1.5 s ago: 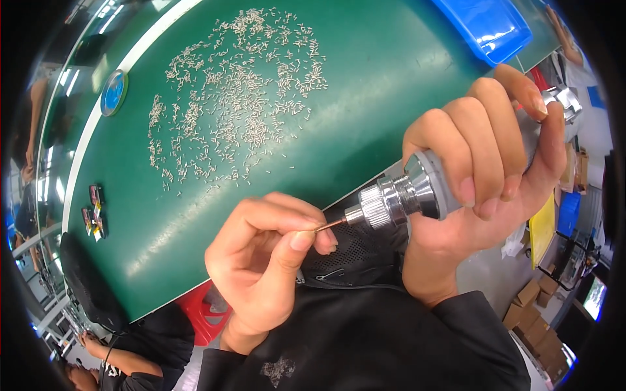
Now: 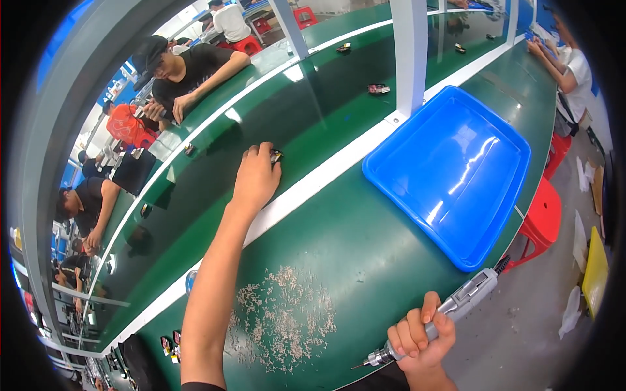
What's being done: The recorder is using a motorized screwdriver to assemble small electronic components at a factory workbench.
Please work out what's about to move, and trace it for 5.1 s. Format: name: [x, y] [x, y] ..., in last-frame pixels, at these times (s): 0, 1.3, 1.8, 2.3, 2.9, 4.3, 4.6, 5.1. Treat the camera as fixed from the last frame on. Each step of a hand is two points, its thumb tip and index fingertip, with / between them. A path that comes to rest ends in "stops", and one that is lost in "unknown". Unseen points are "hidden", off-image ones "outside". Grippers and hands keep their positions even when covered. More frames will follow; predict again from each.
grey electric screwdriver: [440, 318] [434, 359] [467, 340] [443, 334] [430, 351] [434, 325] [432, 325] [426, 333]
small black and red electronic module: [275, 155] [392, 346] [388, 351] [393, 352] [393, 348] [187, 353] stops
left hand: [278, 164]/[268, 148] [370, 354]/[388, 343] [364, 356]/[378, 345] [367, 354]/[377, 346] [365, 359]/[379, 344] [227, 321]/[226, 316] [227, 320]/[226, 316] [236, 357]/[238, 356]
right hand: [441, 313]/[429, 319] [419, 361]/[409, 366] [516, 313]/[480, 327] [498, 305]/[449, 320] [453, 348]/[429, 352] [455, 294]/[444, 308] [453, 296]/[442, 309] [450, 305]/[436, 316]

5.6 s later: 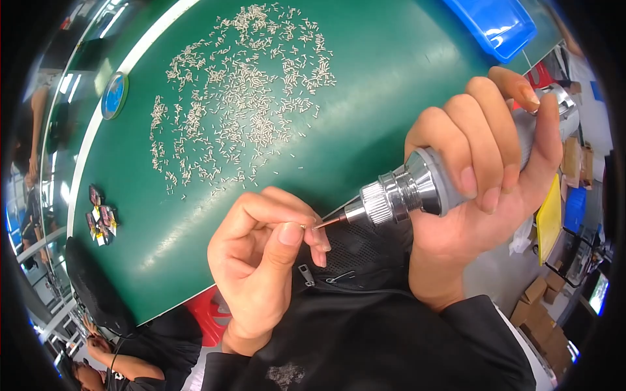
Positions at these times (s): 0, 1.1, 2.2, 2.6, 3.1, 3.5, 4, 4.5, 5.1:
grey electric screwdriver: [460, 171] [462, 166] [482, 109] [481, 105] [492, 117] [498, 159] [486, 153] [489, 137] [533, 84]
small black and red electronic module: hidden hidden outside outside outside [457, 99] [454, 113] [448, 110] [440, 115]
tiny silver screw: [306, 228] [318, 216] [374, 143] [366, 139] [389, 184] [406, 221] [396, 220] hidden hidden
left hand: [292, 224]/[302, 224] [307, 217]/[309, 214] [206, 44]/[203, 39] outside outside [376, 129]/[425, 95] [386, 140]/[423, 106] [390, 145]/[411, 108] [386, 149]/[409, 116]
right hand: [549, 99]/[532, 102] [543, 108]/[526, 109] [505, 84]/[495, 84] [487, 90]/[472, 94] [493, 104]/[480, 110] [504, 143]/[492, 147] [475, 138]/[462, 145] [484, 141]/[471, 143] unknown

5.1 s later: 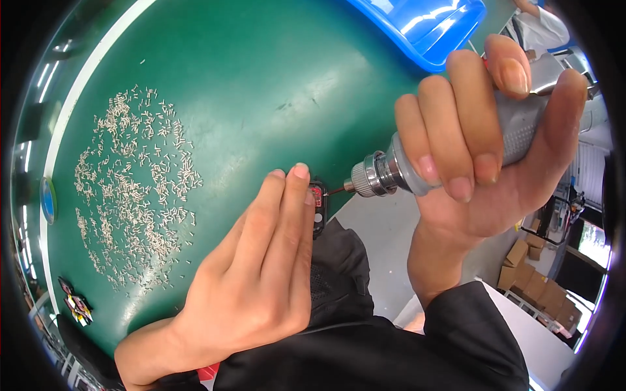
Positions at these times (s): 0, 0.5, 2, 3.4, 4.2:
grey electric screwdriver: [469, 142] [439, 158] [385, 143] [385, 143] [336, 313]
small black and red electronic module: [318, 205] [321, 206] [77, 289] stops
left hand: [277, 231]/[292, 196] [277, 234]/[293, 201] [83, 233]/[77, 224] [83, 225]/[77, 221] [217, 334]/[221, 326]
right hand: [577, 92]/[520, 95] [558, 72]/[495, 131] [409, 82]/[388, 106] [421, 83]/[405, 100] [519, 221]/[461, 325]

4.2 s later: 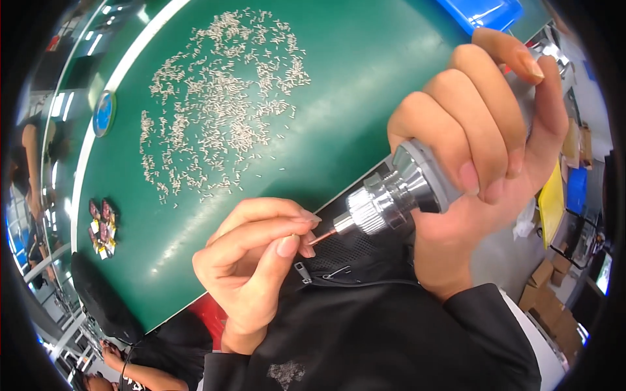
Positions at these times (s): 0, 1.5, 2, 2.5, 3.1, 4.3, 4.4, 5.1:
grey electric screwdriver: [455, 156] hidden hidden [455, 146] [462, 159] [463, 84] [464, 83] [482, 117]
small black and red electronic module: hidden hidden hidden hidden hidden outside outside [430, 67]
tiny silver screw: hidden [326, 242] [330, 235] [334, 229] [338, 225] hidden hidden [401, 195]
left hand: [293, 235]/[304, 222] [322, 233]/[323, 221] [331, 239]/[319, 208] [331, 230]/[320, 218] [330, 224]/[323, 220] outside outside [368, 117]/[390, 76]

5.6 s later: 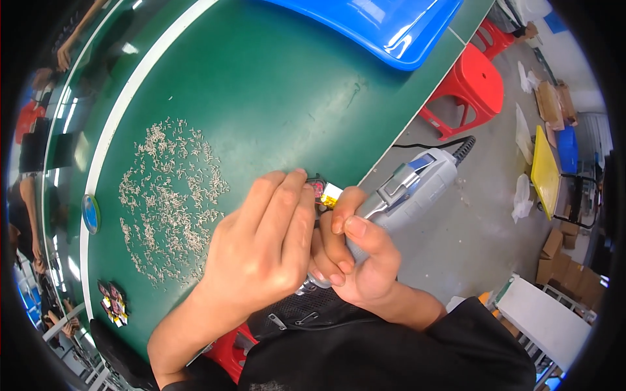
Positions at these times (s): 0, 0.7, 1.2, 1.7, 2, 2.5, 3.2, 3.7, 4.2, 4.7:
grey electric screwdriver: [386, 205] [429, 144] [385, 138] [389, 145] [439, 134] [358, 152] [369, 153] [331, 193] [316, 277] [332, 274]
small black and red electronic module: [321, 194] [324, 210] [336, 212] [332, 199] [308, 236] [176, 304] [118, 329] stops
tiny silver screw: hidden hidden hidden hidden hidden hidden hidden hidden [245, 322] [261, 306]
left hand: [291, 215]/[305, 185] [290, 227]/[294, 200] [290, 228]/[299, 199] [292, 231]/[300, 198] [278, 267]/[272, 235] [118, 309]/[102, 297] [132, 263]/[126, 258] [197, 309]/[199, 309] [242, 325]/[248, 318] [256, 304]/[251, 303]
right hand: [351, 220]/[342, 228] [539, 75]/[470, 97] [474, 45]/[408, 96] [418, 109]/[382, 147] [525, 94]/[487, 80] [379, 103]/[363, 120] [398, 101]/[384, 125] [382, 108]/[352, 147] [412, 189]/[344, 252] [416, 192]/[367, 257]

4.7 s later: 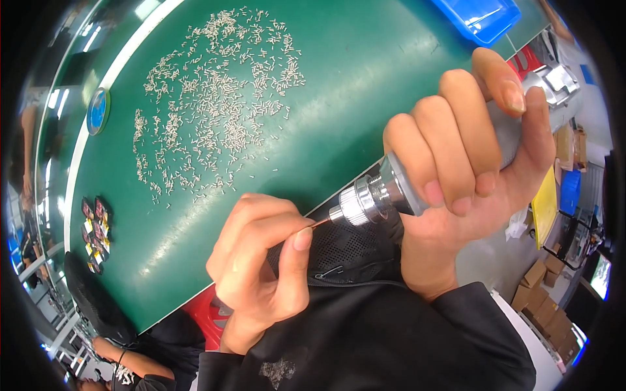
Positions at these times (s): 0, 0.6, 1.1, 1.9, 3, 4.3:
grey electric screwdriver: [450, 161] [463, 87] [456, 66] [463, 74] [467, 125] [505, 51]
small black and red electronic module: hidden outside outside outside [418, 96] [407, 105]
tiny silver screw: [310, 227] [330, 151] hidden hidden hidden hidden
left hand: [302, 224]/[299, 220] [215, 152]/[203, 165] outside outside [358, 134]/[385, 101] [352, 154]/[387, 111]
right hand: [530, 93]/[522, 112] [479, 60]/[463, 65] [459, 63]/[439, 68] [463, 79]/[444, 88] [445, 122]/[433, 130] [525, 16]/[498, 32]

